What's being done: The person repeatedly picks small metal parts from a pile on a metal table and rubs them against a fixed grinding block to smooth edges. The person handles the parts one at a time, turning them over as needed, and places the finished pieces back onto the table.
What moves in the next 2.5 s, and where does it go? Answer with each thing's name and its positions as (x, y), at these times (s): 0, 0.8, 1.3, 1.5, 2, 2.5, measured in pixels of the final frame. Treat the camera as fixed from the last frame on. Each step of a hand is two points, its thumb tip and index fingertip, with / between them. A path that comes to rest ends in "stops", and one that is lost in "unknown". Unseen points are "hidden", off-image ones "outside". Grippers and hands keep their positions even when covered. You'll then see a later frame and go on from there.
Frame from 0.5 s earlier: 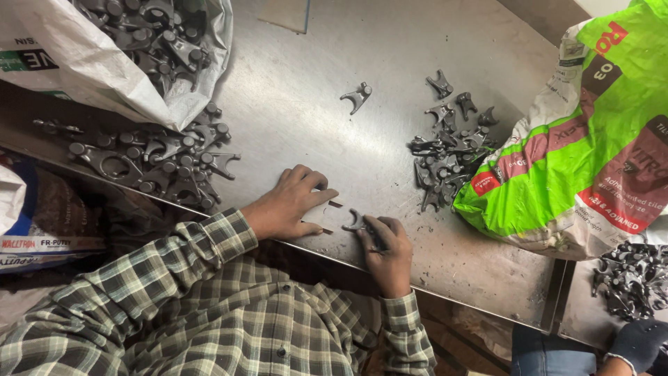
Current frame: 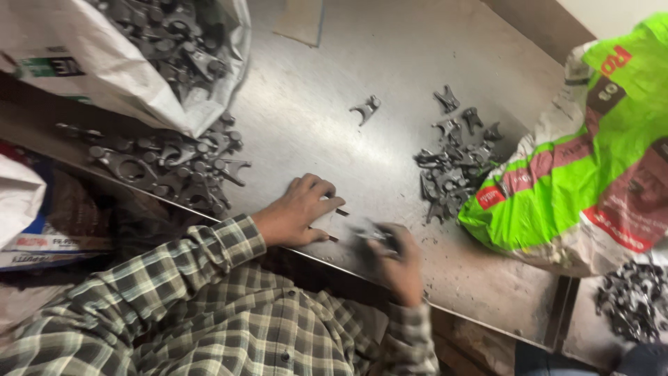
small grey metal fork part: (366, 110) (366, 110) (393, 201) (380, 232) (355, 226) (362, 177)
right hand: (379, 241)/(386, 225) (379, 117)/(374, 81) (390, 197)/(388, 195) (377, 238)/(385, 224) (351, 235)/(359, 220) (374, 213)/(392, 179)

